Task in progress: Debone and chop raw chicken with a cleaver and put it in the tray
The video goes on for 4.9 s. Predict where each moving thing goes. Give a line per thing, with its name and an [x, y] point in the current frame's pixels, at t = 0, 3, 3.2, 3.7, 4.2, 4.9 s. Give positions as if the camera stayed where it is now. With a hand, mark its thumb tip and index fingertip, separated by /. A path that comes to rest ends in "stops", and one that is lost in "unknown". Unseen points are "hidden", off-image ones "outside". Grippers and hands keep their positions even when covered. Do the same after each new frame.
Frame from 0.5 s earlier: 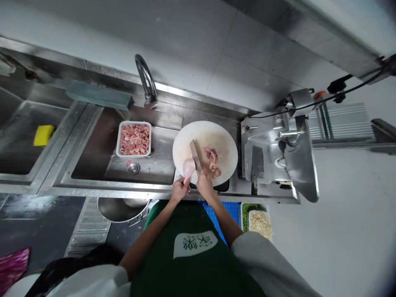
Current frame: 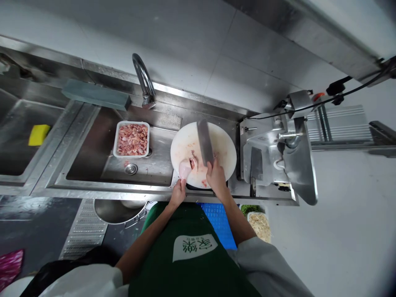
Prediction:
steel cleaver: [205, 144] [224, 105] [191, 157] [191, 156] [194, 155] [194, 157]
raw chicken leg with pale skin: [185, 169] [189, 171] stops
left hand: [184, 180]/[185, 185] [150, 200]/[150, 204] [147, 201]/[147, 205] [186, 174]/[185, 173] [194, 172]/[194, 168] [152, 195]/[152, 195]
right hand: [210, 161]/[215, 152] [213, 157]/[212, 152] [200, 167]/[201, 160] [197, 178]/[198, 172] [203, 171]/[204, 166] [202, 176]/[203, 173]

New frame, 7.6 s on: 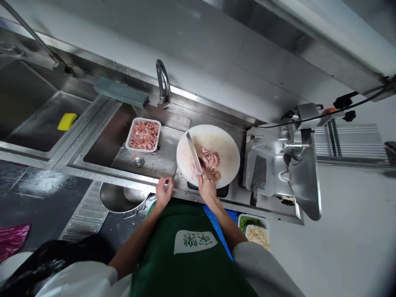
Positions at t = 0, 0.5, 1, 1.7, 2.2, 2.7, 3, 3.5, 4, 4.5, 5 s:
steel cleaver: hidden [195, 160] [204, 157] [200, 170] [201, 151] [208, 154] [231, 163] [204, 163] [198, 165] [199, 162] [218, 191]
raw chicken leg with pale skin: [193, 169] [193, 169] [192, 169] [189, 171] [187, 155] [188, 139] [198, 143] stops
cut strip of raw chicken: hidden hidden hidden hidden [202, 165] [202, 165] [203, 162] [196, 166] stops
left hand: [170, 180]/[172, 180] [165, 181]/[167, 181] [192, 177]/[192, 175] [189, 178]/[187, 176] [189, 159]/[181, 159] [190, 144]/[185, 143] [202, 160]/[200, 160] [174, 167]/[173, 167] [180, 169]/[180, 169] [195, 168]/[197, 168] [195, 169]/[200, 168]

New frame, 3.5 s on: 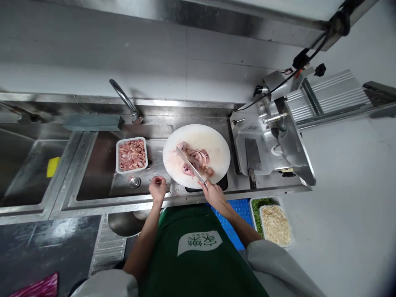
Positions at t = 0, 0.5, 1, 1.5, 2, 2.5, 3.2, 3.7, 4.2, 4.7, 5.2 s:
steel cleaver: [191, 165] [188, 168] [187, 166] [214, 187] [185, 150] [189, 167] [179, 163] [179, 163] [176, 160] [213, 146] [195, 188]
cut strip of raw chicken: [187, 169] [187, 169] [185, 172] [184, 170] [183, 173] [182, 174] [184, 180] [185, 180] [182, 178] [192, 160] hidden
left hand: [163, 178]/[163, 178] [170, 178]/[171, 178] [185, 172]/[188, 171] [185, 174]/[190, 171] [177, 178]/[177, 176] [175, 177]/[174, 176] [184, 180]/[184, 176] [183, 179]/[185, 177] [178, 182]/[178, 178] [193, 165]/[197, 162] [182, 151]/[179, 150]
right hand: [203, 184]/[205, 184] [199, 185]/[201, 184] [202, 188]/[204, 187] [231, 207]/[232, 210] [197, 178]/[199, 178] [201, 186]/[204, 187] [189, 180]/[191, 179] [191, 180]/[193, 180] [187, 177]/[190, 175] [216, 169]/[216, 173] [212, 205]/[213, 207]

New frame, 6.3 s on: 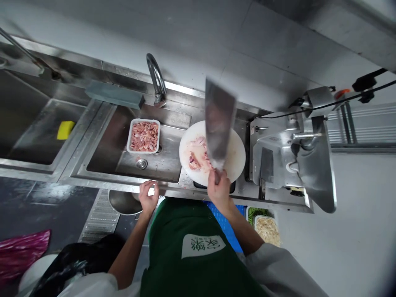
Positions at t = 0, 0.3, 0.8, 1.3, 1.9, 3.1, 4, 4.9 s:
steel cleaver: [219, 124] [192, 157] [193, 155] [192, 152] [217, 177] [206, 176] [208, 152] [227, 169]
pink bone-in chicken piece: [194, 162] [194, 162] [194, 162] [194, 161] [199, 165] [205, 164] [205, 164] [202, 164]
left hand: [157, 184]/[157, 183] [177, 172]/[179, 170] [193, 166]/[195, 165] [193, 167]/[194, 166] [196, 164]/[198, 163] [179, 150]/[177, 146] [167, 185]/[167, 184] [200, 168]/[201, 166]
right hand: [206, 173]/[206, 168] [200, 175]/[200, 173] [201, 176]/[200, 172] [201, 171]/[199, 170] [226, 197]/[224, 197] [220, 201]/[217, 200] [211, 183]/[210, 179] [229, 191]/[225, 192]

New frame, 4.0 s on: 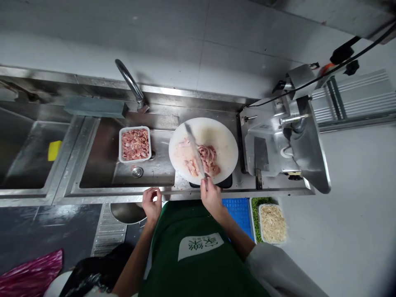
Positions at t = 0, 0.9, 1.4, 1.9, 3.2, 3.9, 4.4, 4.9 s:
steel cleaver: [196, 151] [218, 165] [195, 168] [181, 158] [232, 163] [204, 166] [203, 165] [198, 148]
pink bone-in chicken piece: [192, 167] [190, 164] [187, 166] [182, 169] hidden hidden hidden hidden
red and pink chicken strip: hidden hidden hidden hidden [194, 151] [184, 161] [192, 163] [191, 162]
left hand: [158, 190]/[159, 189] [191, 168]/[192, 166] [183, 172]/[183, 170] [181, 174]/[182, 172] [194, 153]/[190, 151] [181, 168]/[182, 166] [191, 165]/[190, 162] [183, 167]/[183, 167]
right hand: [202, 182]/[201, 177] [222, 187]/[219, 188] [206, 184]/[205, 182] [192, 175]/[192, 176] [231, 184]/[228, 191] [212, 184]/[212, 186] [212, 184]/[212, 186] [204, 178]/[204, 174]

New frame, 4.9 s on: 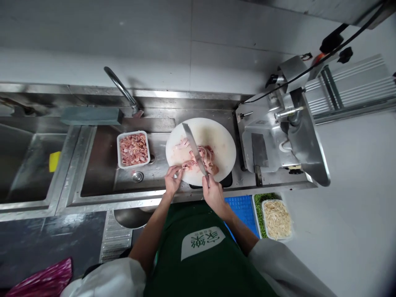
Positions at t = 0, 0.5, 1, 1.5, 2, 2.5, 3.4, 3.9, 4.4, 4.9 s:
steel cleaver: [195, 150] [187, 137] [183, 158] [204, 165] [192, 174] [197, 180] [201, 179] [209, 178] [212, 185] [221, 176]
red and pink chicken strip: [188, 165] [185, 166] [173, 163] [177, 164] [177, 163] [181, 168] [185, 172] [188, 171] [191, 168] [192, 170]
left hand: [181, 170]/[182, 170] [164, 176]/[166, 176] [170, 168]/[172, 168] [188, 173]/[189, 171] [170, 177]/[170, 177] [186, 175]/[187, 174] [177, 176]/[176, 175] [193, 172]/[192, 168] [195, 171]/[199, 169] [181, 169]/[182, 165]
right hand: [203, 180]/[202, 176] [196, 173]/[196, 167] [194, 176]/[194, 177] [213, 185]/[212, 187] [207, 190]/[206, 194] [214, 197]/[211, 193] [216, 196]/[216, 194] [225, 194]/[225, 196] [229, 201]/[227, 201] [233, 201]/[230, 197]

